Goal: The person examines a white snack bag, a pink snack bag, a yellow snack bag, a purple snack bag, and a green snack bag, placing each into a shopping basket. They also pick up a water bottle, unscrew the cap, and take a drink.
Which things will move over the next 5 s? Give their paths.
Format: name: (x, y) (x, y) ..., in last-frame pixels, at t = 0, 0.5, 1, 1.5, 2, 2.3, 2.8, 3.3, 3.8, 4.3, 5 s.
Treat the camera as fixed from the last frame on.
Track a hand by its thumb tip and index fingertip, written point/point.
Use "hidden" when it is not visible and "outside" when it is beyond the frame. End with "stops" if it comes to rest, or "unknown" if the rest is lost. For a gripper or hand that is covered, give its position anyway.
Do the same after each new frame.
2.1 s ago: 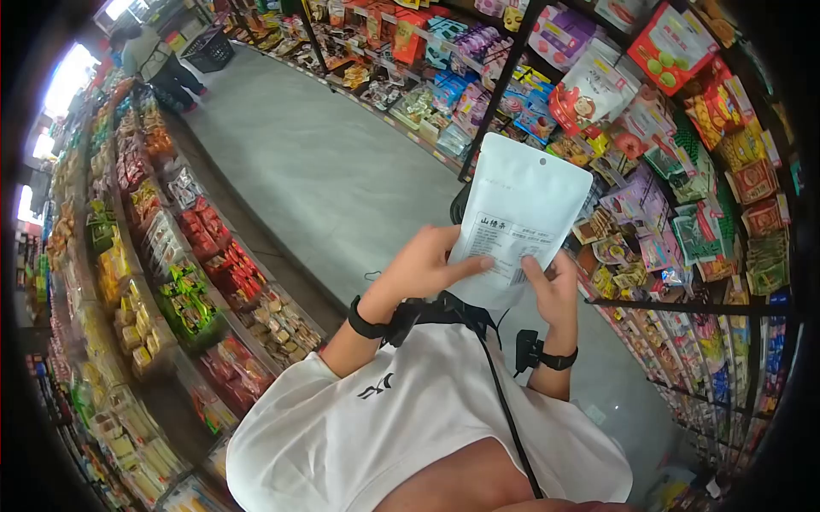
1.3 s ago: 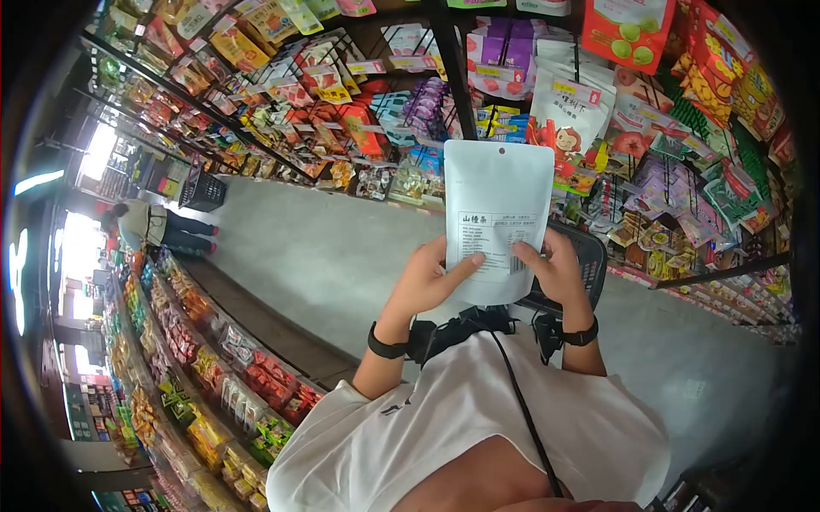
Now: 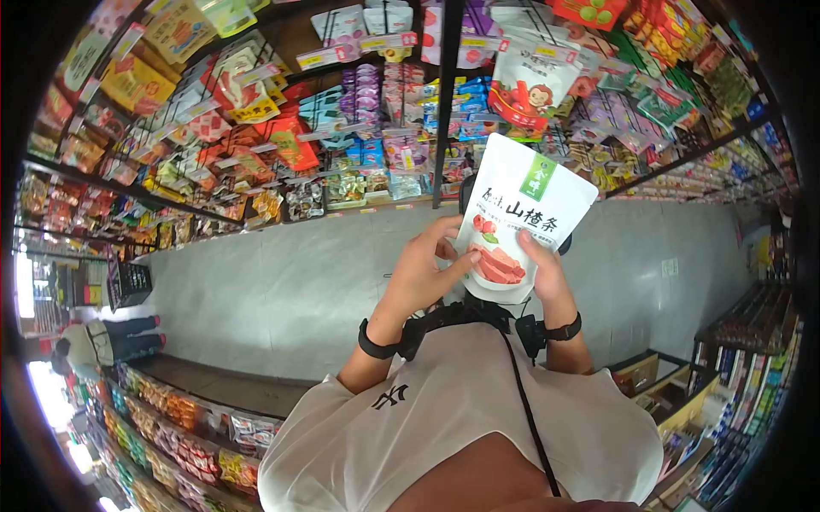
white hawthorn strip snack bag: (519, 218) (555, 257) (620, 310) (615, 297) (548, 220) (546, 161) (553, 40) (550, 0) outside outside outside
left hand: (476, 262)/(465, 221) (531, 298)/(510, 277) (604, 346)/(596, 324) (599, 337)/(595, 310) (514, 271)/(501, 226) (504, 216)/(490, 168) (520, 68)/(509, 38) (513, 32)/outside (522, 25)/outside (521, 18)/outside unknown
right hand: (521, 232)/(506, 215) (563, 265)/(555, 248) (627, 318)/(619, 305) (620, 306)/(612, 292) (559, 233)/(552, 215) (559, 168)/(554, 157) (577, 39)/(565, 41) outside outside outside outside

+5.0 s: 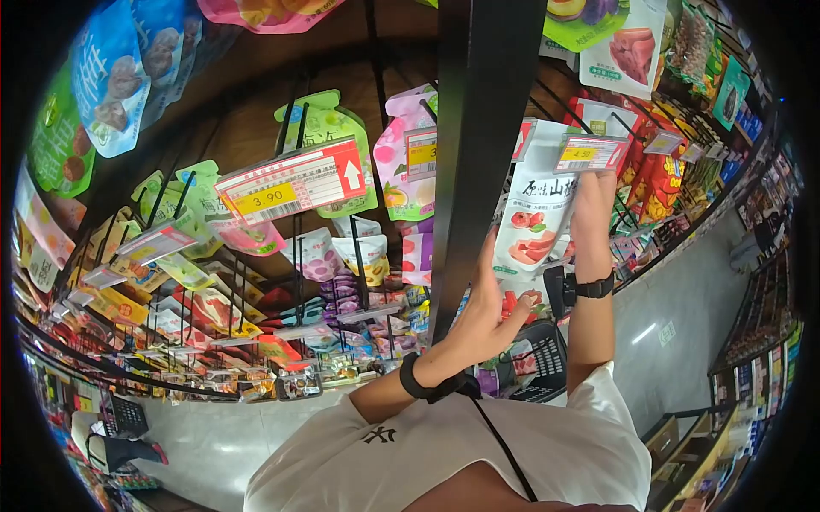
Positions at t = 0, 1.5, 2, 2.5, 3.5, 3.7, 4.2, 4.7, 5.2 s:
white hawthorn strip snack bag: (541, 202) hidden (513, 167) (513, 167) (513, 167) (513, 167) hidden hidden hidden
right hand: (573, 159)/(570, 148) (600, 327)/(599, 316) (635, 454)/(632, 446) unknown

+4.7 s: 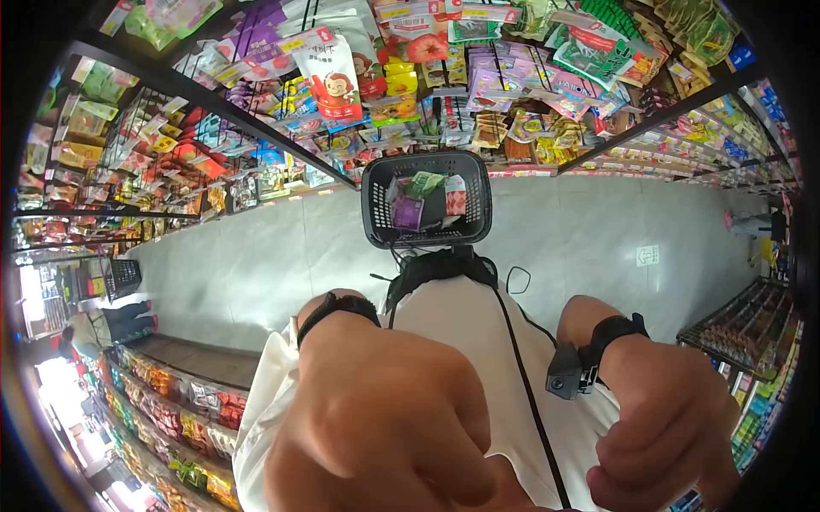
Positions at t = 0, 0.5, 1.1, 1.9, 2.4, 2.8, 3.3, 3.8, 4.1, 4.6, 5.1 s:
left hand: outside outside/(334, 502) outside outside (290, 254)/(291, 243) (119, 302)/(96, 238) unknown

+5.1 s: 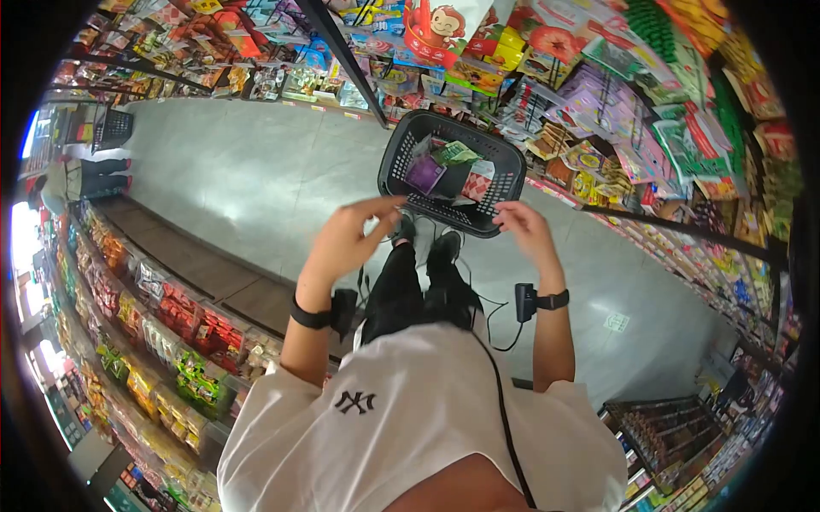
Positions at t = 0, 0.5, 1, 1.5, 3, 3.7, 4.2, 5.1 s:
white and pink snack pouch: hidden (434, 188) (437, 197) (451, 186) (275, 352) (187, 306) (163, 202) (122, 188)
white and yellow snack pouch: hidden (456, 189) (459, 197) (465, 177) (231, 251) (139, 259) (129, 171) hidden
left hand: (391, 217)/(401, 202) (393, 241)/(396, 234) (394, 235)/(397, 232) (404, 226)/(406, 218) (290, 350)/(285, 286) (168, 308)/(170, 273) (147, 218)/(160, 192) (135, 241)/(146, 202)
right hand: (503, 213)/(497, 207) (454, 212)/(462, 203) (442, 208)/(447, 202) (456, 195)/(466, 203) (266, 339)/(235, 312) (185, 312)/(189, 274) (159, 183)/(168, 174) (130, 172)/(137, 165)

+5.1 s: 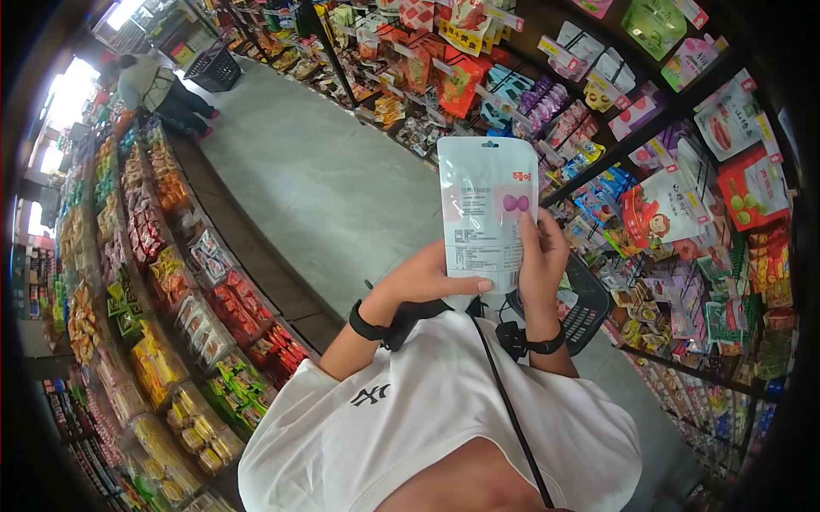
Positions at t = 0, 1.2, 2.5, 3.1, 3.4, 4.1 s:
white and pink snack pouch: (488, 215) (531, 270) (548, 134) (547, 105) (551, 90) (553, 88)
white and yellow snack pouch: hidden hidden hidden (493, 77) (501, 65) (499, 51)
left hand: (486, 288)/(494, 249) (501, 342)/(515, 282) (528, 203)/(521, 135) (493, 103)/(483, 74) (500, 86)/(491, 62) (492, 65)/(491, 50)
right hand: (525, 215)/(518, 209) (567, 278)/(559, 267) (531, 166)/(580, 137) (545, 110)/(542, 113) (553, 96)/(550, 99) (554, 94)/(558, 95)

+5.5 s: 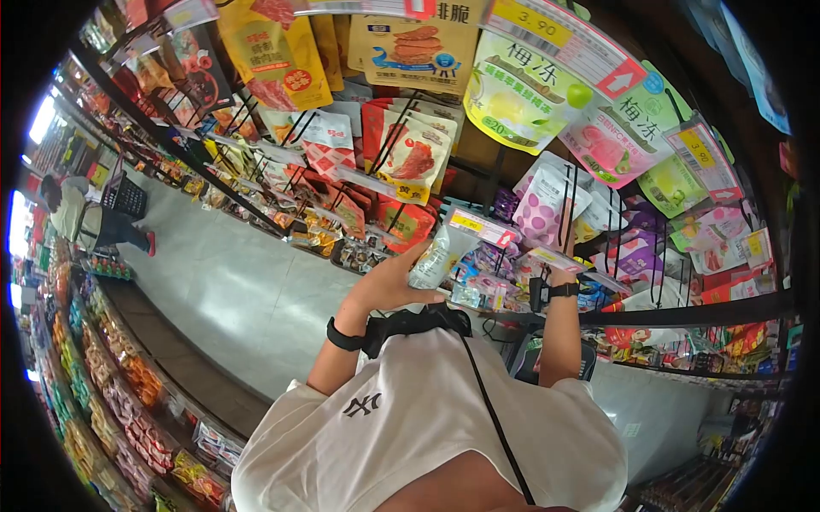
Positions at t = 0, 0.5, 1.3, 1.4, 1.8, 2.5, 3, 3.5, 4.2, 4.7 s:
white and pink snack pouch: (548, 207) (556, 189) stops
white and yellow snack pouch: (439, 253) (415, 267) (504, 386) (516, 417) (538, 495) (591, 484) (633, 442) (648, 452) (631, 452) (588, 455)
left hand: (440, 300)/(433, 243) (411, 315)/(410, 262) (485, 416)/(503, 370) (496, 446)/(516, 406) (520, 503)/(526, 484) (571, 491)/(572, 481) (613, 459)/(616, 447) (629, 473)/(637, 460) (611, 480)/(619, 464) (564, 486)/(572, 467)
right hand: (561, 213)/(556, 206) (540, 237)/(534, 238) (498, 413)/(498, 396) (507, 439)/(508, 425) (528, 509)/(530, 502) (581, 499)/(575, 496) (630, 455)/(623, 454) (644, 461)/(636, 464) (632, 458)/(623, 463) (594, 462)/(588, 461)

